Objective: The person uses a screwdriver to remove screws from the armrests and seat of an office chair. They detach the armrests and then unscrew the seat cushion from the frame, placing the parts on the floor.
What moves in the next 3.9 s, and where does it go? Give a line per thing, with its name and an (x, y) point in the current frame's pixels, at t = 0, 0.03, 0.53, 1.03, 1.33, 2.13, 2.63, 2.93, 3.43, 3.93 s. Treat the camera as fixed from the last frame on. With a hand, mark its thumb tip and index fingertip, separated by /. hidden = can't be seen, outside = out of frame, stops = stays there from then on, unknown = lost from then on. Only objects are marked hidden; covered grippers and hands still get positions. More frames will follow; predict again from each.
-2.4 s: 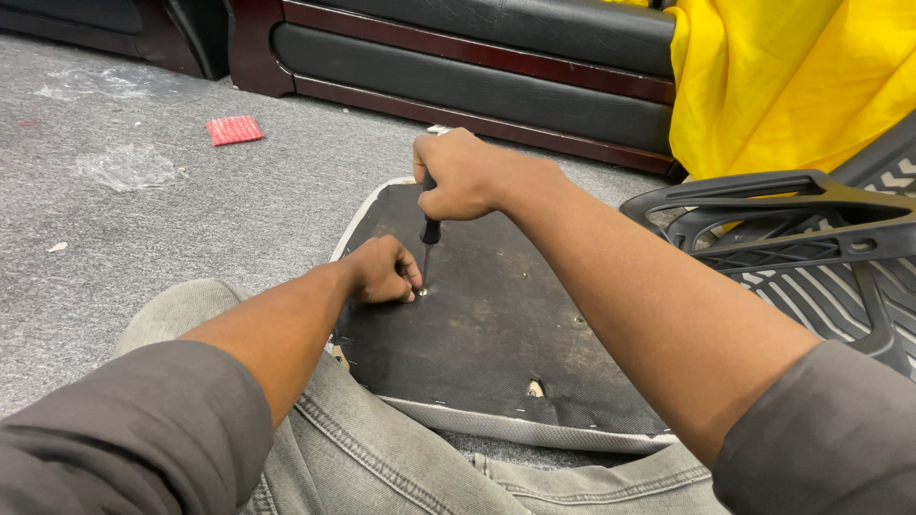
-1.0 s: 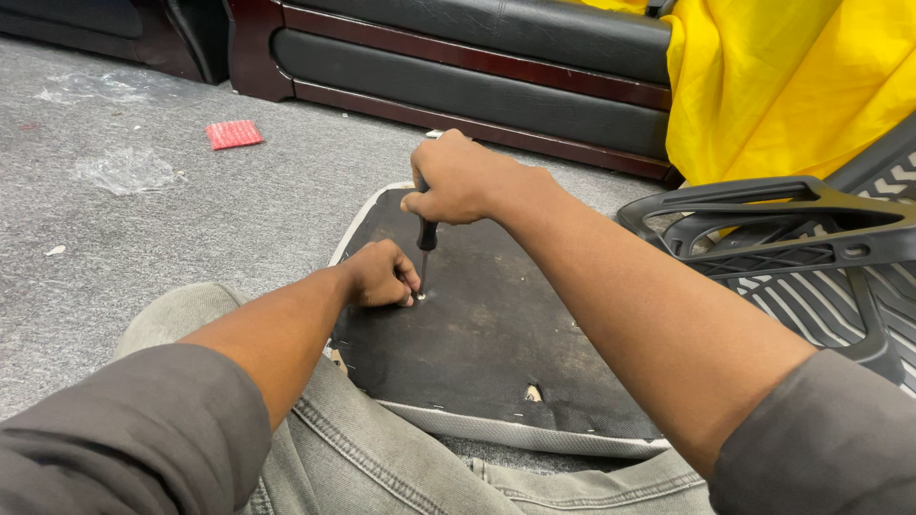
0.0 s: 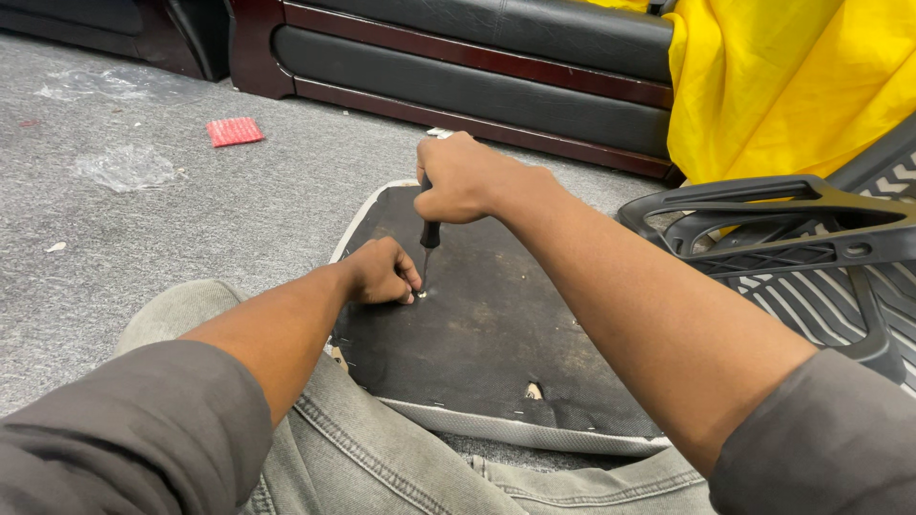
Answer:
right hand: (430, 204)/(439, 181) (428, 204)/(439, 183) (440, 207)/(436, 187) (437, 203)/(437, 186) (400, 202)/(444, 197) (422, 203)/(442, 182) (423, 204)/(437, 177) (435, 205)/(427, 178) (417, 207)/(430, 179) (437, 202)/(448, 187)

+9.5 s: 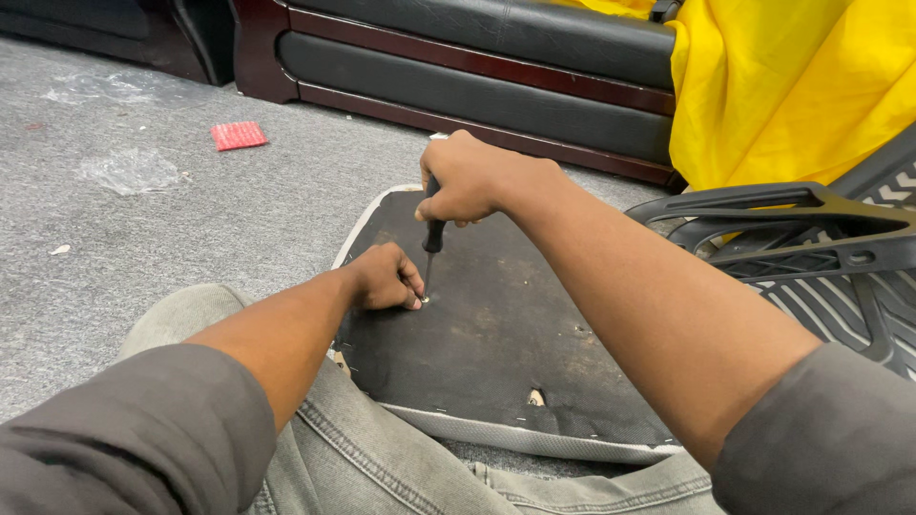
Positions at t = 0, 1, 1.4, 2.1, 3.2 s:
right hand: (429, 217)/(444, 200) (426, 207)/(471, 210) (445, 213)/(431, 183) (448, 216)/(442, 190) (439, 217)/(444, 193)

